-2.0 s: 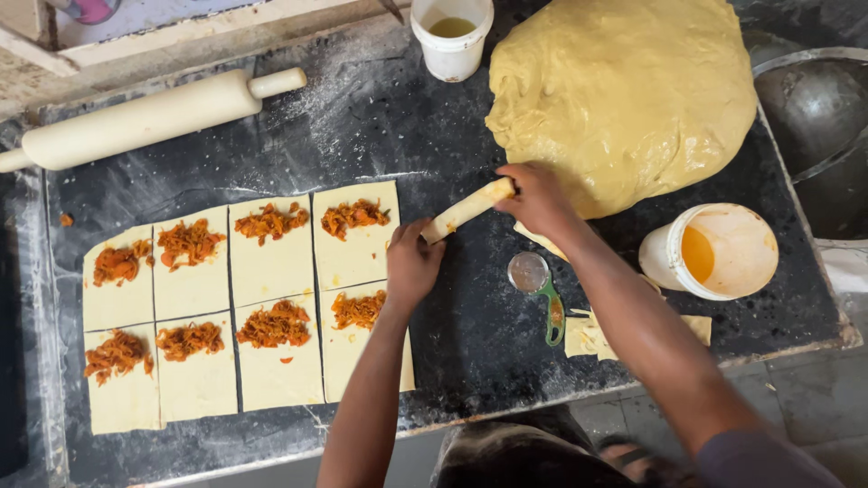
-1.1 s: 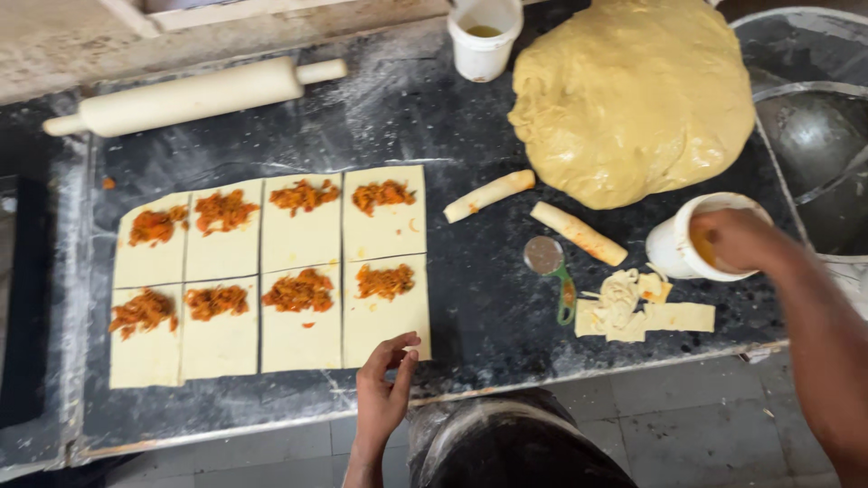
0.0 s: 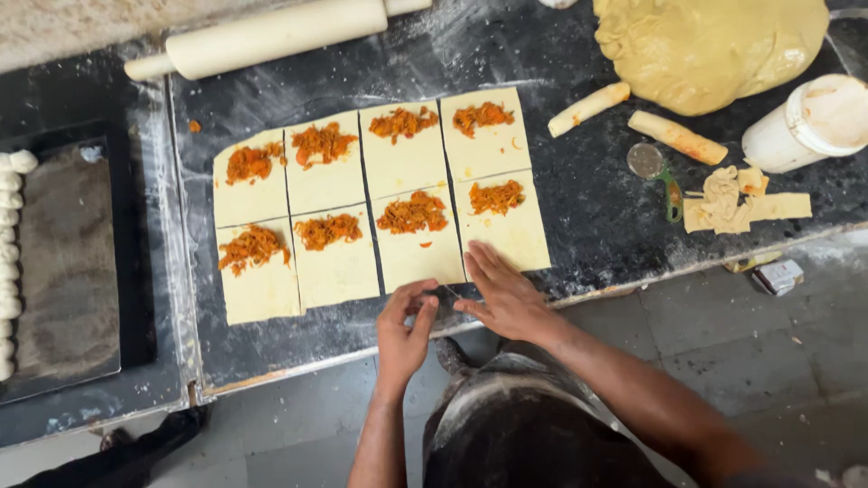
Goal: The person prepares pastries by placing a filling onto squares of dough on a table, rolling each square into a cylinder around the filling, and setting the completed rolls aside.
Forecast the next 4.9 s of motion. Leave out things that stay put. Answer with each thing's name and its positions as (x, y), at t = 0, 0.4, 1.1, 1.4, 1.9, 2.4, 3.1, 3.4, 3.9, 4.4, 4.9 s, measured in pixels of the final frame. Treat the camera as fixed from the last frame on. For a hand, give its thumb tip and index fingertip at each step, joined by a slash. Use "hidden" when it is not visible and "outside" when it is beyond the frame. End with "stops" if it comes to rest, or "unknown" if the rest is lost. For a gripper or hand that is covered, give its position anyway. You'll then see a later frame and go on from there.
pastry dough piece with orange filling: (502, 224) (502, 224) (502, 224) (502, 224) (502, 224) (506, 225) (507, 229) (509, 239) (503, 229) (504, 237) (510, 240)
left hand: (433, 303)/(432, 287) (461, 299)/(464, 280) (446, 293)/(444, 270) (447, 272)/(446, 252) (464, 216)/(466, 199) (470, 194)/(474, 179) (491, 190)/(488, 181) (497, 221)/(497, 204) (500, 246)/(501, 225) (465, 222)/(465, 208) (452, 220)/(466, 195)
right hand: (459, 312)/(471, 258) (495, 304)/(497, 266) (478, 311)/(483, 271) (472, 317)/(472, 273) (480, 217)/(472, 196) (516, 192)/(517, 175) (512, 199)/(509, 182) (514, 214)/(510, 199) (520, 245)/(511, 228) (484, 265)/(489, 229) (468, 270)/(468, 236)

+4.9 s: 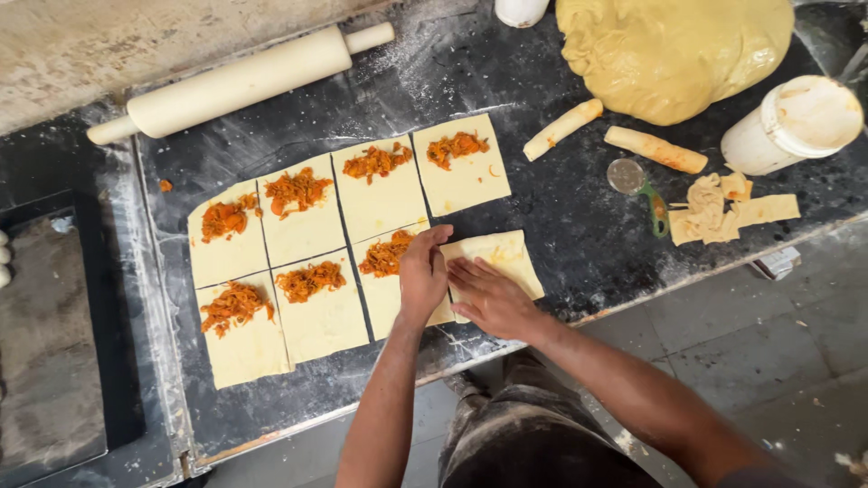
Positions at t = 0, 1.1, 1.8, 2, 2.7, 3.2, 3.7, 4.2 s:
left hand: (436, 252)/(448, 226) (472, 262)/(478, 237) (473, 258)/(476, 234) (474, 268)/(476, 241) (470, 262)/(477, 238) (471, 266)/(474, 243) (472, 271)/(474, 249) (475, 273)/(478, 255)
right hand: (457, 301)/(454, 266) (493, 264)/(488, 242) (489, 259)/(484, 239) (488, 270)/(486, 245) (487, 264)/(484, 245) (487, 268)/(484, 245) (489, 273)/(486, 250) (493, 273)/(489, 254)

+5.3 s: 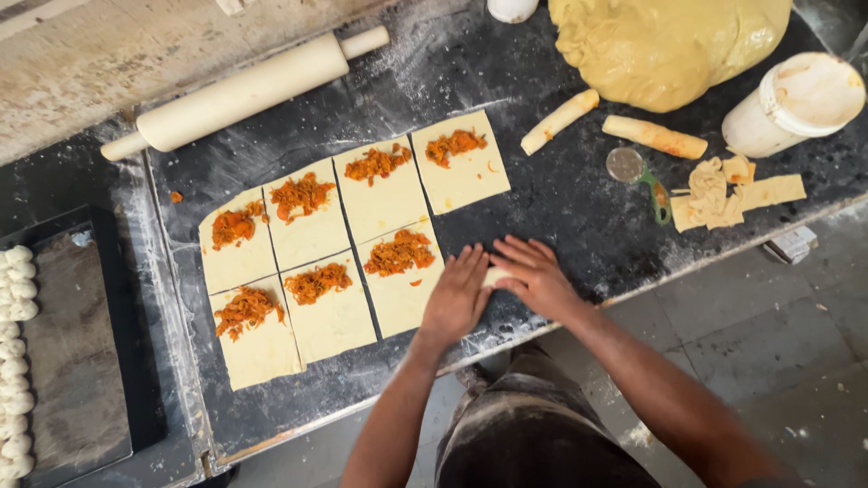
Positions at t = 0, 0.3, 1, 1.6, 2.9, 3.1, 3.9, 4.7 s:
pastry dough piece with orange filling: (494, 277) (500, 286) (570, 247) (606, 157) (601, 162) stops
pastry dough piece with orange filling: (460, 163) (460, 163) (460, 163) (460, 163) (460, 163) (460, 163) (463, 169) (452, 147)
left hand: (488, 286)/(483, 253) (477, 304)/(490, 269) (561, 255)/(561, 242) (590, 182)/(582, 153) (512, 254)/(487, 221) (481, 256)/(458, 227) (439, 285)/(427, 262) (471, 309)/(451, 286)
right hand: (503, 283)/(495, 260) (510, 294)/(502, 268) (588, 255)/(579, 240) (623, 166)/(621, 139) (750, 58)/(740, 71) (499, 171)/(491, 158) (470, 221)/(469, 196) (467, 193)/(458, 190)

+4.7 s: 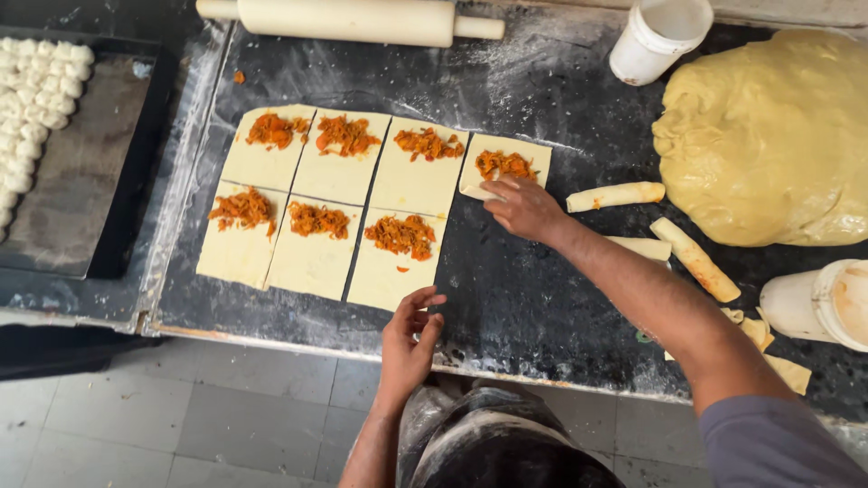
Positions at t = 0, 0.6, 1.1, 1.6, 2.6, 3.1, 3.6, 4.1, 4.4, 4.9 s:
pastry dough piece with orange filling: (505, 167) (494, 282) (500, 296) (488, 296) (494, 308) (501, 308) (503, 307) (503, 311) (502, 312) (503, 319)
left hand: (437, 317)/(432, 287) (420, 336)/(420, 311) (423, 356)/(428, 332) (443, 377)/(458, 337) (451, 308)/(460, 285) (478, 258)/(483, 243) (500, 276)/(492, 262) (489, 322)/(501, 307) (490, 338)/(495, 311) (459, 296)/(460, 278)
right hand: (494, 214)/(489, 207) (472, 340)/(470, 324) (438, 366)/(459, 328) (483, 360)/(496, 337) (479, 327)/(492, 292) (495, 299)/(494, 274) (514, 264)/(514, 255) (517, 318)/(513, 311) (508, 337)/(508, 314) (471, 348)/(484, 309)

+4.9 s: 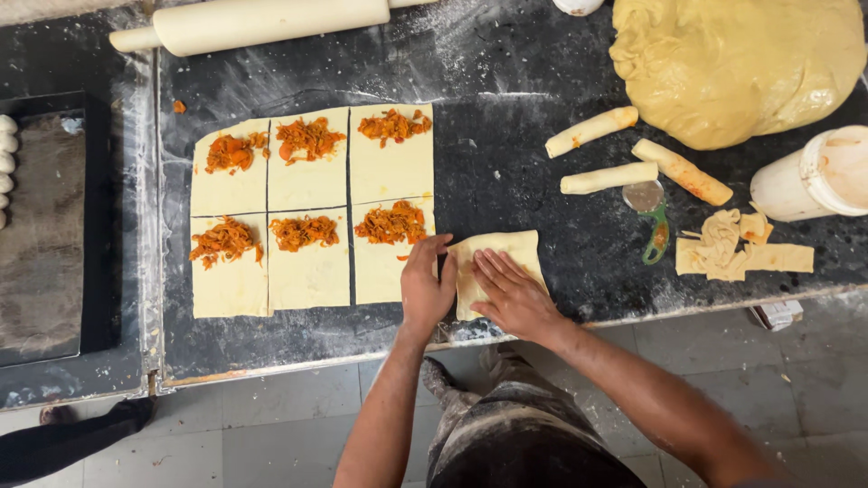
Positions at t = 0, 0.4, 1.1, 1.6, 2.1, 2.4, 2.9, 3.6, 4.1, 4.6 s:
left hand: (451, 256)/(448, 238) (458, 241)/(463, 224) (476, 257)/(475, 231) (479, 258)/(481, 229) (483, 263)/(480, 232) (482, 278)/(483, 249) (482, 284)/(486, 258) (487, 283)/(487, 252) (470, 279)/(482, 254) (479, 284)/(488, 258)
right hand: (476, 304)/(478, 264) (462, 307)/(464, 265) (492, 252)/(485, 229) (500, 254)/(492, 233) (495, 262)/(491, 238) (496, 279)/(493, 254) (497, 286)/(494, 257) (498, 280)/(494, 257) (509, 276)/(501, 253) (495, 284)/(493, 258)

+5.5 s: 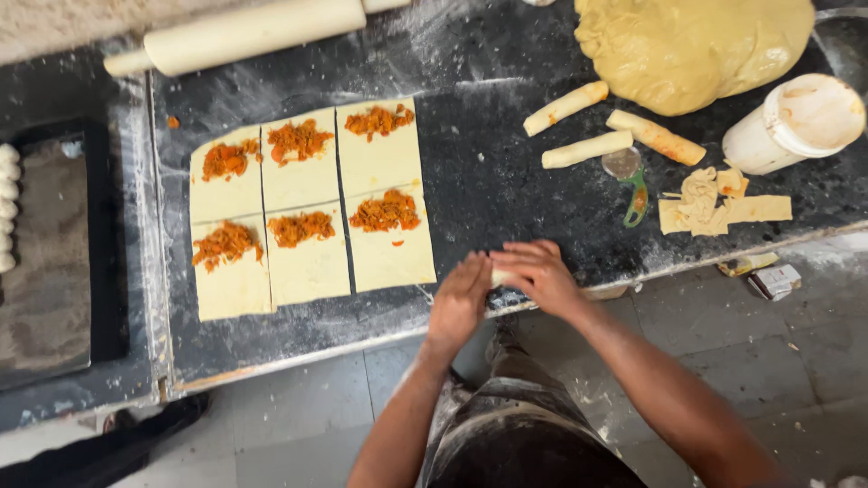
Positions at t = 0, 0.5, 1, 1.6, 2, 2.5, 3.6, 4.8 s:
pastry dough piece with orange filling: (498, 278) (508, 300) (520, 285) (544, 238) (551, 191) stops
left hand: (486, 288)/(490, 262) (492, 303)/(500, 274) (496, 302)/(502, 267) (534, 248)/(530, 234) (543, 201)/(537, 188) (499, 216)/(494, 195) (334, 272)/(331, 257) (303, 287)/(311, 263)
right hand: (502, 287)/(493, 268) (510, 304)/(502, 277) (523, 296)/(516, 270) (555, 246)/(546, 230) (569, 192)/(562, 185) (767, 104)/(763, 105) (627, 139)/(599, 155) (339, 330)/(364, 279)

